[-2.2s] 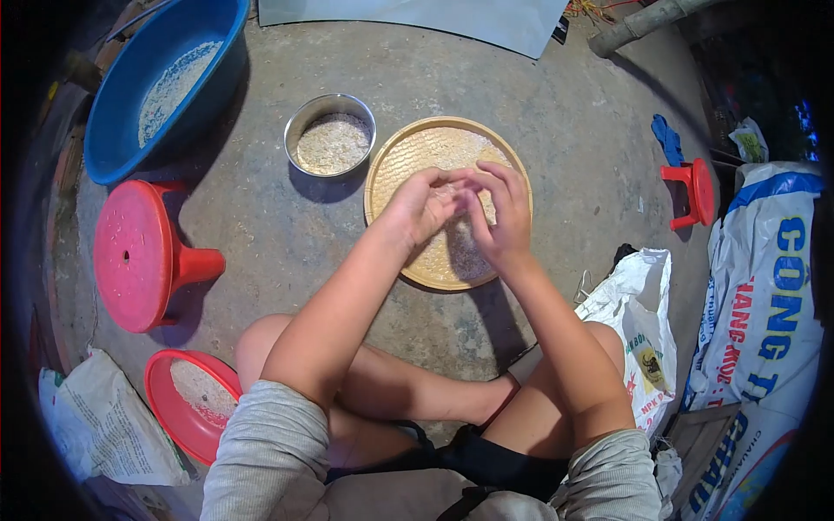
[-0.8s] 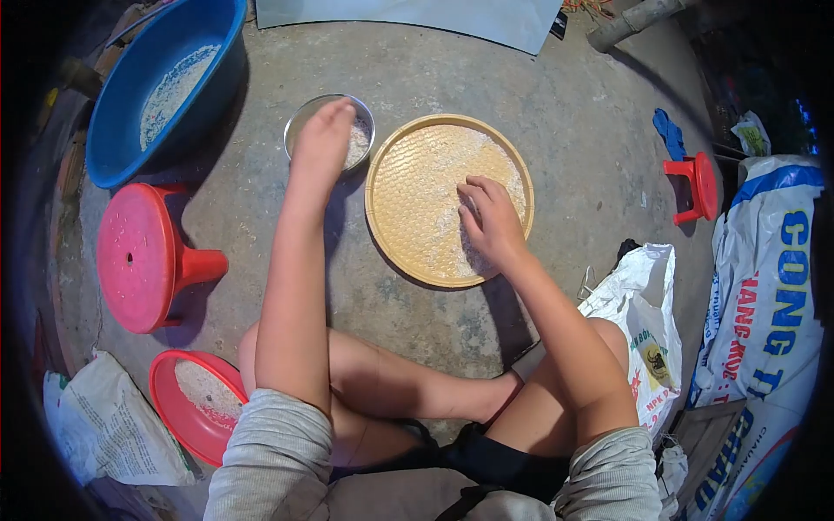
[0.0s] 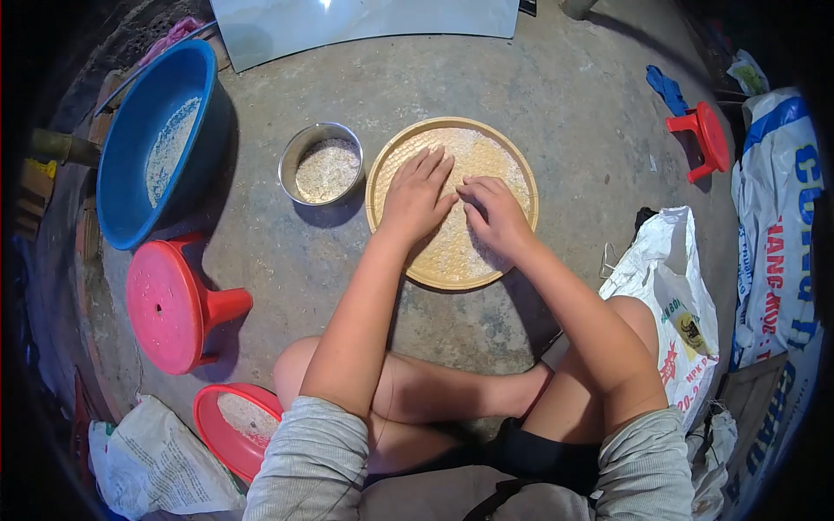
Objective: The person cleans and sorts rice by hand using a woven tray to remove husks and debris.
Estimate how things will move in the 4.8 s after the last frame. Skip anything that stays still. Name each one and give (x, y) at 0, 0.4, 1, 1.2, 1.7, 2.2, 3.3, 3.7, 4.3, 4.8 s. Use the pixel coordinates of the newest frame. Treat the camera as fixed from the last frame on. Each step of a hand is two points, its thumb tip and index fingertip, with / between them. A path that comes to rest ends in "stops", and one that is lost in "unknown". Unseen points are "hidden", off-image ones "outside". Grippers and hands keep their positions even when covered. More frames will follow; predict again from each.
left hand: (450, 191)/(449, 155) (443, 202)/(445, 196) (438, 168)/(460, 166) (430, 166)/(457, 158) (401, 159)/(423, 155) (421, 172)/(446, 174) (423, 172)/(448, 172) (429, 172)/(458, 169) (414, 169)/(441, 164) (409, 172)/(430, 166)
right hand: (470, 208)/(465, 189) (478, 191)/(471, 182) (471, 172)/(447, 175) (453, 196)/(436, 174) (465, 216)/(450, 194) (465, 204)/(463, 196) (486, 186)/(483, 181) (435, 218)/(429, 206) (449, 213)/(445, 195) (454, 204)/(449, 191)

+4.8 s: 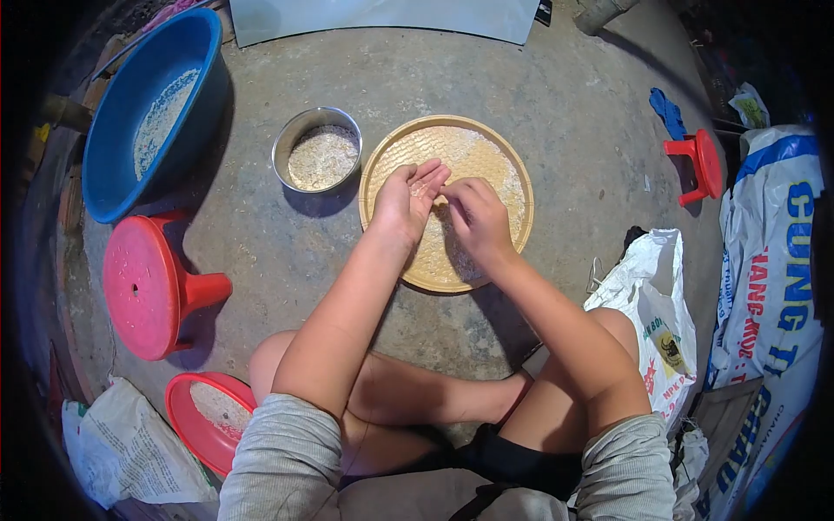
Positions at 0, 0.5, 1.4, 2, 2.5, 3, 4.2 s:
left hand: (407, 168)/(429, 164) (411, 158)/(438, 154) (420, 154)/(451, 155) (418, 163)/(446, 162) (415, 161)/(443, 162) (426, 174)/(449, 176) (296, 131)/(308, 140)
right hand: (452, 204)/(448, 191) (466, 186)/(465, 168) (440, 192)/(440, 180) (500, 187)/(497, 163) (505, 229)/(508, 213) (455, 210)/(454, 196) (451, 206)/(469, 163)

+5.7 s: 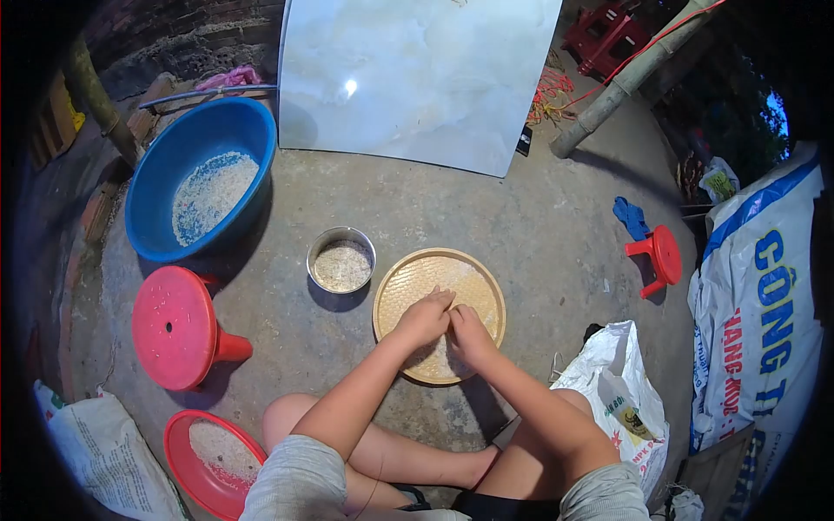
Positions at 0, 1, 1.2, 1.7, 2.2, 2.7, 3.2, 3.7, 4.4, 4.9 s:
round woven bamboo tray: (439, 317) (439, 317) (439, 317) (439, 317) (439, 317) (424, 313) (438, 286) (433, 296) stops
left hand: (444, 313)/(451, 293) (405, 272)/(422, 270) (405, 273)/(422, 271) (404, 267)/(421, 264) (392, 250)/(389, 258) (368, 289)/(354, 274) (377, 256)/(374, 248) (382, 262)/(376, 251) (449, 315)/(453, 309) (447, 294)/(450, 277)
right hand: (450, 329)/(449, 320) (428, 333)/(433, 318) (440, 315)/(444, 309) (444, 296)/(453, 267) (465, 287)/(476, 266) (482, 292)/(488, 294) (507, 263)/(508, 268) (491, 283)/(492, 280) (490, 286)/(490, 274) (459, 286)/(440, 290)

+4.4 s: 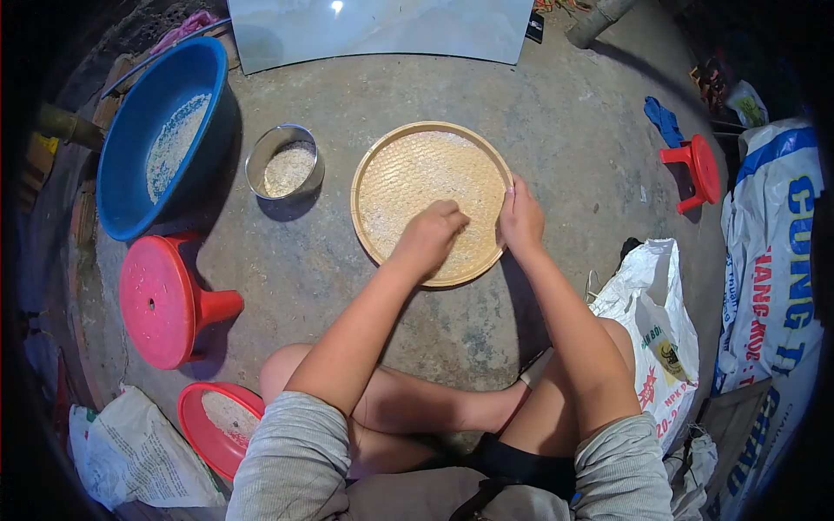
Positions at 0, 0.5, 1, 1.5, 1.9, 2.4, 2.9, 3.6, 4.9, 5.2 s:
left hand: (462, 229)/(465, 221) (454, 203)/(455, 181) (434, 229)/(432, 223) (437, 211)/(433, 196) (446, 227)/(443, 216) (412, 188)/(440, 176) (284, 136)/(298, 127) (399, 176)/(429, 179) (367, 172)/(389, 164) (378, 180)/(399, 172)
right hand: (510, 190)/(510, 176) (471, 192)/(448, 198) (486, 189)/(466, 195) (483, 191)/(471, 198) (484, 191)/(466, 198) (426, 217)/(409, 199) (445, 219)/(451, 183) (457, 204)/(459, 200) (428, 245)/(430, 214) (441, 240)/(445, 230)

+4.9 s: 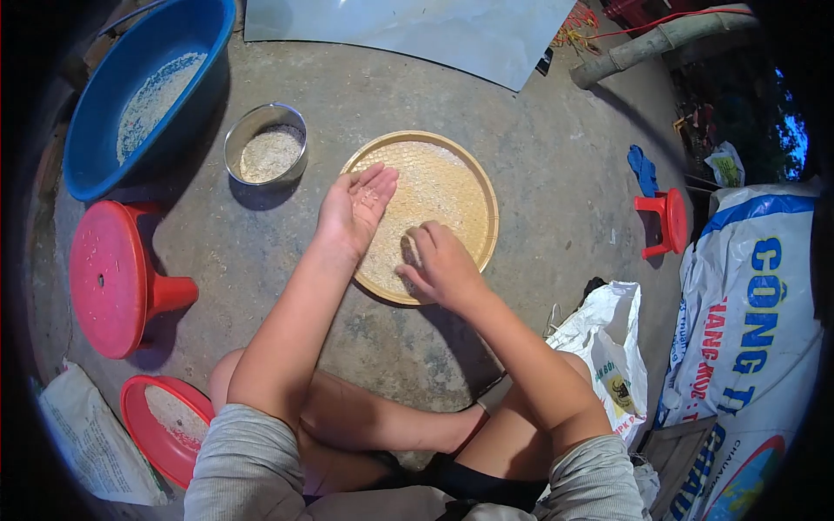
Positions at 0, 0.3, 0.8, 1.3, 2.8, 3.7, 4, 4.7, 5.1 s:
left hand: (355, 174)/(380, 168) (365, 184)/(388, 179) (391, 189)/(417, 187) (385, 191)/(409, 190) (388, 186)/(412, 188) (399, 169)/(405, 162) (427, 208)/(429, 205) (384, 190)/(408, 192) (391, 185)/(409, 188)
right hand: (408, 262)/(416, 230) (419, 257)/(425, 247) (433, 236)/(432, 219) (442, 236)/(445, 231) (449, 214)/(445, 210) (433, 232)/(437, 205) (422, 244)/(419, 228) (440, 230)/(437, 197) (428, 237)/(428, 219)

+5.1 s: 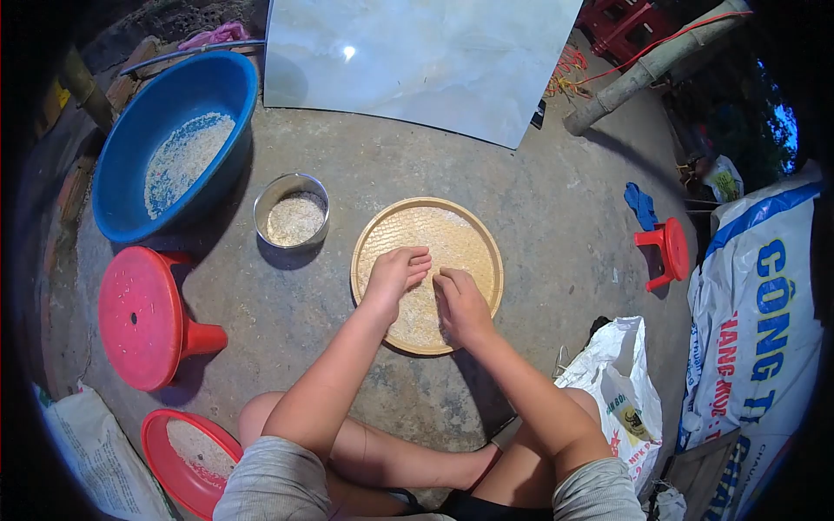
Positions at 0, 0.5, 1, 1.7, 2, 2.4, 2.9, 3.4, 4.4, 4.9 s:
left hand: (405, 249)/(421, 250) (268, 444)/(259, 410) outside outside (365, 235)/(410, 215) (398, 251)/(426, 254) (398, 258)/(423, 260) (403, 259)/(426, 256) (435, 291)/(440, 257) (418, 297)/(425, 270)
right hand: (439, 293)/(439, 277) (444, 297)/(442, 282) (447, 301)/(443, 285) (448, 301)/(444, 284) (448, 297)/(443, 283) (424, 318)/(426, 291) (435, 298)/(440, 292) (436, 289)/(441, 260) (424, 308)/(427, 272) (435, 298)/(434, 272)

